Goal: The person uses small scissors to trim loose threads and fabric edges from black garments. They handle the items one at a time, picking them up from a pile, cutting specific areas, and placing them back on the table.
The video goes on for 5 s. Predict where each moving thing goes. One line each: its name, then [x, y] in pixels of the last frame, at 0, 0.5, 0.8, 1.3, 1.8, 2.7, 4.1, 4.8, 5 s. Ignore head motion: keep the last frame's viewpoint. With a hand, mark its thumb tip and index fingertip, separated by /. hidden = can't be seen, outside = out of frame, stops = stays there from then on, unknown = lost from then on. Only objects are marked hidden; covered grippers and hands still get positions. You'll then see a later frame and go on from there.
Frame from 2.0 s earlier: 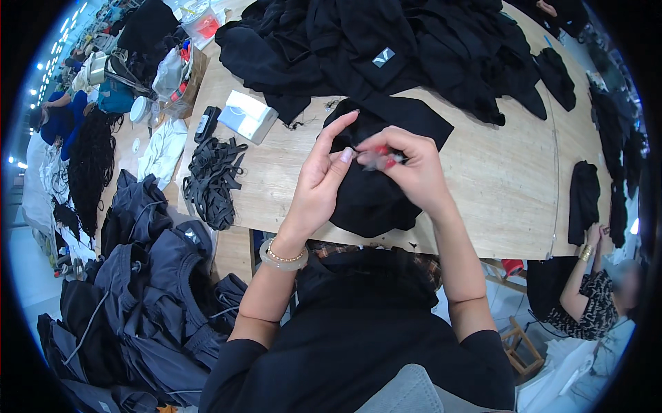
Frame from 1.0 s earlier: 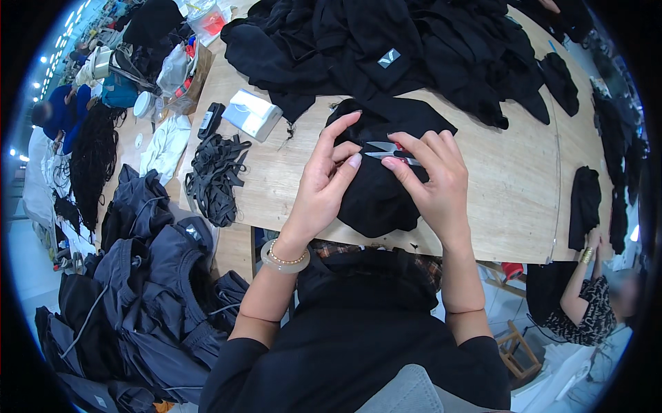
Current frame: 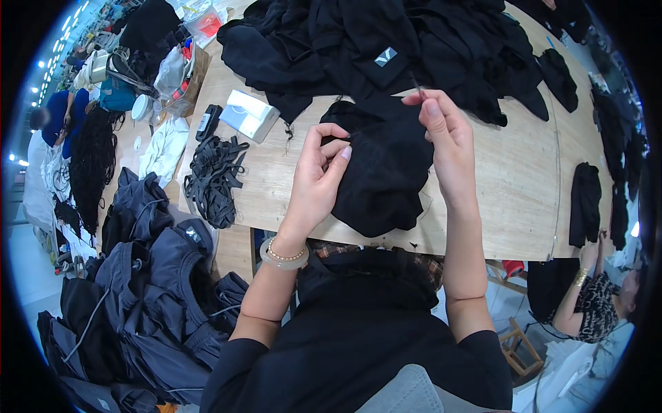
red-handled thread snips: [423, 97] [394, 145] [353, 132] [344, 150] [334, 142] [337, 135] [415, 127] [434, 129] [424, 156]
black shorts: [381, 168] [380, 169] [373, 172] [353, 172] [356, 170] [358, 169] [376, 167] [393, 167] [396, 170]
left hand: [351, 150]/[347, 137] [350, 152]/[349, 140] [337, 154]/[337, 144] [288, 151]/[290, 152] [293, 143]/[301, 144] [296, 141]/[297, 143] [361, 160]/[345, 109] [380, 141]/[375, 109] [380, 141]/[376, 111]
right hand: [405, 109]/[406, 103] [377, 149]/[377, 145] [339, 140]/[344, 145] [339, 157]/[347, 148] [333, 154]/[333, 140] [338, 140]/[337, 130] [386, 129]/[382, 137] [408, 134]/[404, 139] [399, 155]/[399, 142]

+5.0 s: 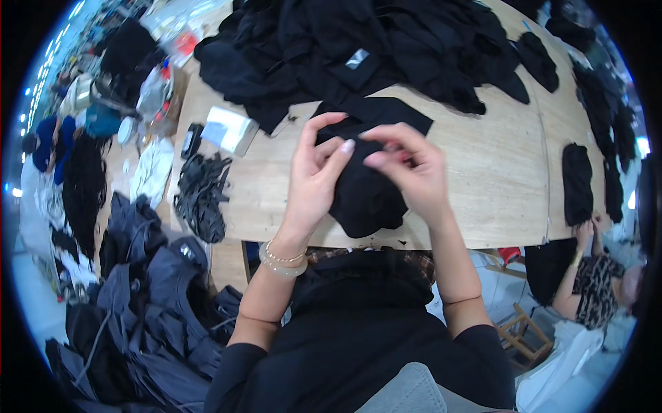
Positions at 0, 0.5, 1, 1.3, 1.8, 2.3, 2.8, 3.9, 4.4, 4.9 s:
red-handled thread snips: [396, 153] [349, 150] [345, 148] [341, 149] [366, 147] [352, 153] [361, 142] [387, 123] [366, 158] [375, 151]
black shorts: [370, 170] [386, 167] [385, 166] [383, 160] [353, 174] [348, 173] [347, 173] [351, 169] stops
left hand: [352, 144]/[345, 116] [338, 150]/[343, 133] [337, 159]/[337, 152] [341, 182]/[337, 157] [343, 187]/[324, 158] [333, 181]/[313, 150] [331, 183]/[310, 151] [330, 172]/[309, 132] [338, 171]/[315, 131] [334, 167]/[311, 125]
right hand: [371, 156]/[369, 143] [349, 157]/[358, 153] [345, 152]/[348, 154] [340, 157]/[345, 153] [363, 151]/[362, 148] [351, 163]/[354, 148] [359, 150]/[360, 137] [355, 130]/[355, 135] [340, 149]/[348, 156] [362, 160]/[376, 147]

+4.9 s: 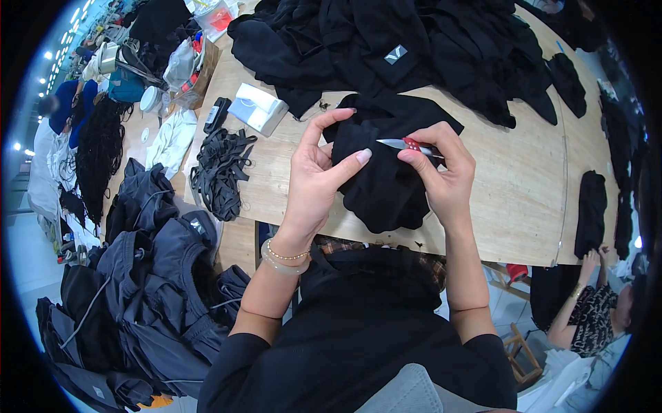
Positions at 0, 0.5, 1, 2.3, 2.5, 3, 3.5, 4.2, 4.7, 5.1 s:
red-handled thread snips: [411, 147] [409, 150] [406, 146] [522, 83] [517, 81] [490, 98] [425, 159] [433, 161] [428, 161] [427, 160]
black shorts: [387, 163] [385, 162] [387, 164] [397, 147] [394, 146] [398, 148] [391, 170] [387, 170] stops
left hand: [368, 156]/[349, 110] [369, 160]/[351, 111] [371, 162]/[356, 106] [331, 99]/[332, 95] [330, 98]/[331, 94] [335, 100]/[336, 91] [384, 174]/[392, 155] [378, 150]/[373, 150] [376, 149]/[368, 151] [369, 143]/[363, 147]
right hand: [397, 154]/[412, 143] [398, 156]/[413, 143] [399, 151]/[415, 136] [493, 86]/[492, 97] [489, 84]/[489, 97] [473, 99]/[472, 100] [424, 159]/[417, 152] [417, 152]/[407, 153] [412, 152]/[402, 154] [412, 153]/[402, 154]

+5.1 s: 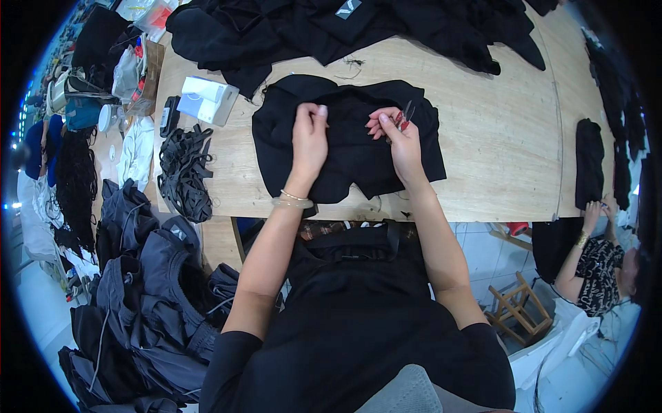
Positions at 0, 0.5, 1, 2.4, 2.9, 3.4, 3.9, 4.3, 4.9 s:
red-handled thread snips: [402, 120] [403, 120] hidden [384, 116] [369, 116] [374, 119] [389, 104] [389, 105] [383, 113]
left hand: [333, 110]/[328, 115] [345, 117]/[336, 116] [359, 130]/[348, 120] [344, 114]/[340, 117] [345, 113]/[340, 117] [345, 112]/[341, 116] [341, 118]/[334, 117] [333, 158]/[326, 155] [338, 162]/[329, 156]

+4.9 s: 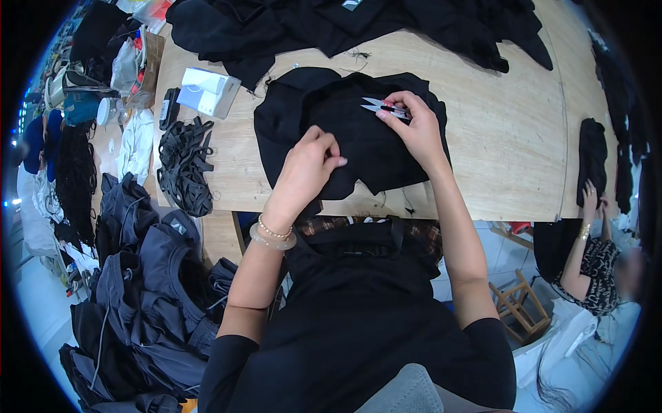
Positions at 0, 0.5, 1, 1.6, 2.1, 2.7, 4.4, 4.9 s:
red-handled thread snips: [388, 107] [387, 118] [382, 119] [381, 120] [380, 119] [378, 119] [400, 135] [397, 134]
left hand: [341, 157]/[332, 151] [355, 143]/[346, 136] [357, 152]/[360, 134] [357, 152]/[360, 133] unknown
right hand: [380, 114]/[388, 103] [380, 124]/[389, 111] [376, 125]/[385, 116] stops

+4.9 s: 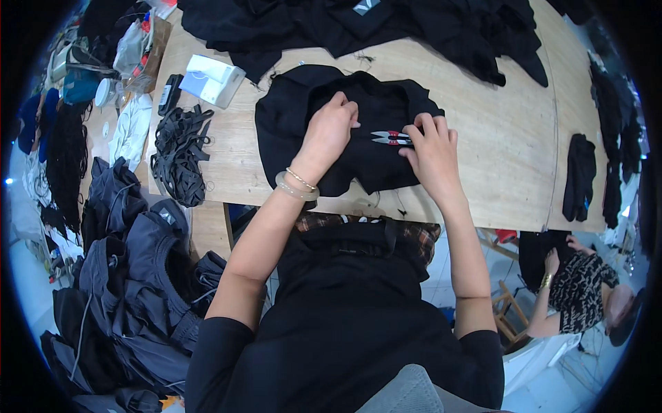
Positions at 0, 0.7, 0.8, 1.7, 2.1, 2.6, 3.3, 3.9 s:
red-handled thread snips: [396, 138] [388, 118] [387, 119] [372, 117] [373, 114] [396, 93] [396, 101] [379, 117]
left hand: [354, 119]/[352, 117] [342, 112]/[340, 112] [343, 111]/[340, 111] [346, 108]/[343, 110] [346, 109]/[343, 110] [362, 165]/[360, 165] [359, 135]/[349, 128] [356, 138]/[338, 122]
right hand: [406, 151]/[408, 134] [389, 124]/[394, 112] [387, 124]/[391, 112] [374, 121]/[379, 116] [374, 120]/[380, 116] [397, 98]/[390, 96] [401, 105]/[390, 96] [377, 122]/[382, 110]

